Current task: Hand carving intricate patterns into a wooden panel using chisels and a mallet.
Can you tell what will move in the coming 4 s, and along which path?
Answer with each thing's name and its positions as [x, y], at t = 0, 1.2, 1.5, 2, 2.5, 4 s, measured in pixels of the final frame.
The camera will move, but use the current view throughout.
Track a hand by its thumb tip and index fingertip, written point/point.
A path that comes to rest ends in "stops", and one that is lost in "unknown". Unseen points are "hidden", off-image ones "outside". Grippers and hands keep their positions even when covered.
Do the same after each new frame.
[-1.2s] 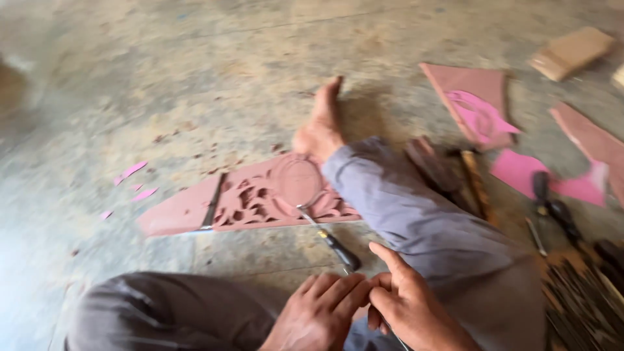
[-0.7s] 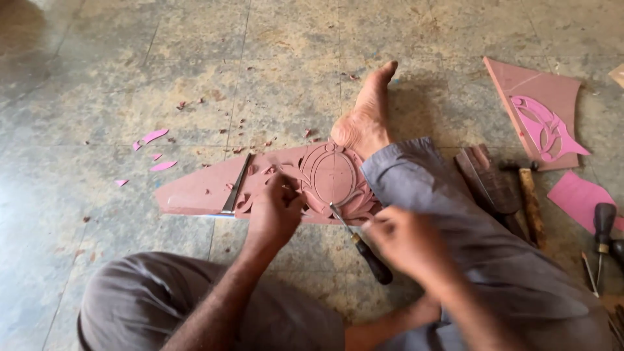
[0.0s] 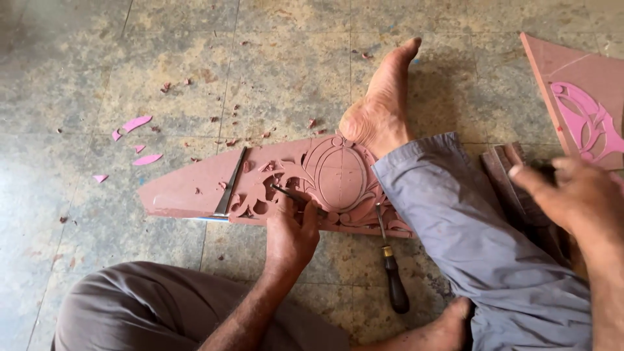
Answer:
slim steel carving chisel: [297, 200] [306, 193] [309, 190] [310, 188] [310, 186] [294, 181]
dark wooden mallet: [517, 190] [382, 180] [392, 159] [371, 183] [393, 159] [498, 156]
left hand: [312, 202]/[308, 200] [317, 205]/[312, 195] [320, 204]/[317, 200] [320, 210]/[324, 206] [315, 204]/[319, 196] [310, 194]/[309, 194]
right hand: [514, 174]/[550, 168] [382, 206]/[378, 155] [391, 192]/[406, 126] [385, 200]/[365, 155] [394, 185]/[412, 123] [480, 188]/[514, 144]

